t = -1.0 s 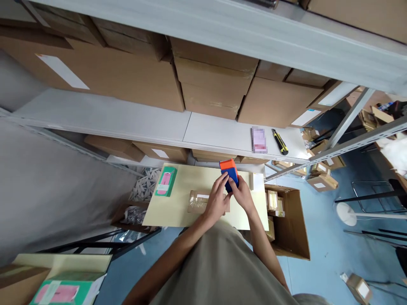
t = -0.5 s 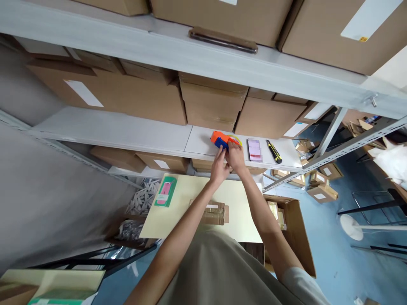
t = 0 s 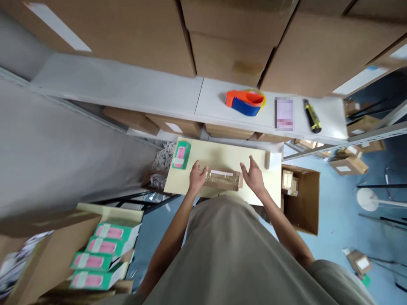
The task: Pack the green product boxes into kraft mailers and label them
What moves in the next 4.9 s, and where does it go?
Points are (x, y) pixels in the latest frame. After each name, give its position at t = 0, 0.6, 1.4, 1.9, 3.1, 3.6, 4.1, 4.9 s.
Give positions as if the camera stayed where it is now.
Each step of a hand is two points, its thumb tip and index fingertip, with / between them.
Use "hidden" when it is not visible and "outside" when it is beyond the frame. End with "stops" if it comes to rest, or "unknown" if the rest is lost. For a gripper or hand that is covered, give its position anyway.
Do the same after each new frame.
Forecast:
small kraft mailer box: (223, 179) (222, 177) (225, 172) (229, 175) (236, 171) (238, 179) (144, 237) outside
left hand: (208, 165)/(202, 159) (210, 173)/(208, 177) (210, 169)/(211, 164) (214, 178)/(212, 175) (220, 172)/(213, 159) (214, 183)/(212, 177) (160, 221)/(156, 211) outside/(73, 304)
right hand: (242, 161)/(249, 153) (234, 178)/(234, 179) (243, 170)/(242, 169) (245, 176)/(242, 177) (239, 157)/(246, 147) (245, 161)/(244, 154) (176, 183)/(177, 170) (43, 258)/(53, 241)

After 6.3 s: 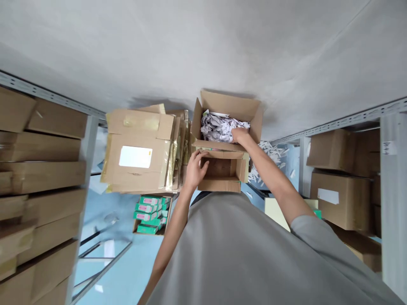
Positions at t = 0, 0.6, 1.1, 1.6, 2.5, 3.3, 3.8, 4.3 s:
small kraft mailer box: (221, 169) (220, 170) (221, 169) (222, 169) (222, 168) (277, 227) (298, 254) (309, 265)
crumpled paper wad: hidden (237, 153) (224, 172) (224, 172) (224, 174) (279, 235) (304, 267) (310, 268)
crumpled paper wad: hidden hidden hidden hidden (209, 166) (263, 205) (288, 229) (288, 229)
left hand: (207, 161)/(208, 153) (207, 160)/(208, 151) (207, 159)/(207, 152) (206, 161)/(207, 152) (206, 173)/(197, 160) (264, 220)/(268, 208) (289, 240)/(295, 233) (297, 218)/(301, 202)
right hand: (233, 143)/(233, 136) (240, 160)/(239, 149) (237, 140)/(239, 135) (226, 122)/(230, 116) (238, 173)/(243, 167) (285, 247)/(276, 243) (303, 275)/(294, 269) (316, 289)/(317, 284)

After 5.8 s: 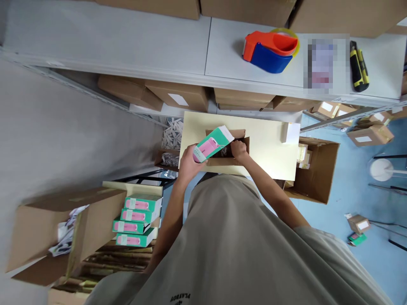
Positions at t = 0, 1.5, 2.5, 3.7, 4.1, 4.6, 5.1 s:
small kraft mailer box: (227, 147) (227, 149) (120, 237) (118, 245) (120, 243) (115, 247) (117, 245)
green and pink product box: (213, 143) (227, 150) (108, 253) (84, 275) stops
crumpled paper wad: hidden hidden hidden hidden (98, 251) (116, 238) (115, 236)
left hand: (204, 160)/(199, 145) (208, 157)/(209, 158) (110, 272)/(117, 266) (26, 263)/(34, 259) (70, 283)/(75, 274) (88, 264)/(89, 256) (90, 245)/(88, 238)
right hand: (230, 151)/(232, 148) (243, 149)/(243, 156) (121, 227)/(134, 218) (115, 233)/(125, 222) (111, 239)/(116, 228) (109, 241)/(113, 232) (117, 234)/(119, 227)

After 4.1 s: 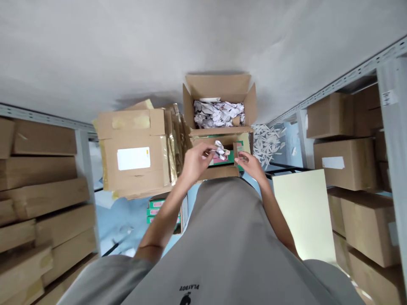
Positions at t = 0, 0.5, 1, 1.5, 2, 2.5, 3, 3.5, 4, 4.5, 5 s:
small kraft mailer box: (219, 158) (218, 157) (217, 157) (217, 157) (218, 158) (217, 157) (218, 157) (272, 184) (313, 223) (321, 235) (321, 235)
green and pink product box: (222, 158) (222, 158) (222, 158) (222, 158) (222, 158) (222, 158) (217, 161) (270, 185) (312, 222) (318, 230) (318, 230)
crumpled paper wad: (220, 150) (225, 155) (226, 154) (226, 154) (226, 154) (226, 154) (227, 158) (277, 189) (314, 229) (319, 240) hidden
crumpled paper wad: hidden hidden hidden hidden hidden (212, 157) (217, 163) (267, 186) (309, 221) (315, 234) hidden
left hand: (213, 152)/(217, 150) (218, 152)/(222, 148) (201, 124)/(202, 117) (198, 118)/(200, 115) (207, 111)/(206, 109) (207, 161)/(206, 158) (201, 165)/(197, 159) (262, 188)/(256, 168) (302, 212)/(300, 201) (308, 225)/(311, 215) (311, 221)/(330, 214)
right hand: (235, 159)/(236, 154) (235, 160)/(235, 154) (237, 160)/(236, 156) (239, 163)/(237, 161) (240, 165)/(238, 161) (238, 161)/(237, 163) unknown

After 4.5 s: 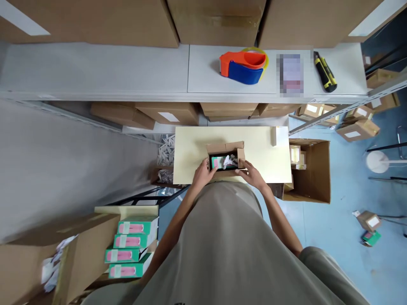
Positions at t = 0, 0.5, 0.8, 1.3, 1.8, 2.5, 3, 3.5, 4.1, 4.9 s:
orange and blue tape dispenser: (244, 66) (244, 66) (244, 66) (244, 66) (243, 65) (227, 157) (225, 172) (227, 173) (233, 162) (233, 160)
left hand: (216, 169)/(210, 159) (215, 162)/(206, 144) (214, 165)/(217, 162) (213, 149)/(217, 146) (226, 107)/(232, 102) (221, 173)/(222, 171) (213, 169)/(213, 162) (215, 165)/(215, 166) (201, 160)/(202, 164) (209, 160)/(205, 161)
right hand: (236, 172)/(238, 160) (244, 161)/(245, 145) (243, 161)/(240, 158) (242, 138)/(242, 130) (239, 80)/(246, 66) (222, 166)/(223, 165) (225, 183)/(229, 175) (226, 180)/(231, 175) (230, 167)/(241, 165) (226, 165)/(236, 163)

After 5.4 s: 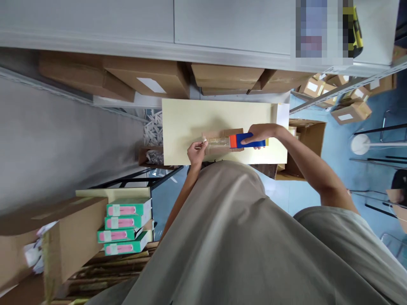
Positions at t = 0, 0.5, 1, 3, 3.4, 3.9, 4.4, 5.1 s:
orange and blue tape dispenser: (247, 140) (267, 138) (262, 134) (259, 138) (259, 136) (252, 173) (256, 190) (259, 183)
right hand: (238, 147)/(251, 148) (254, 146)/(268, 144) (248, 138)/(253, 139) (250, 146)/(249, 141) (255, 144)/(257, 141) (251, 182)/(250, 177) (259, 197)/(252, 185) (263, 188)/(259, 177)

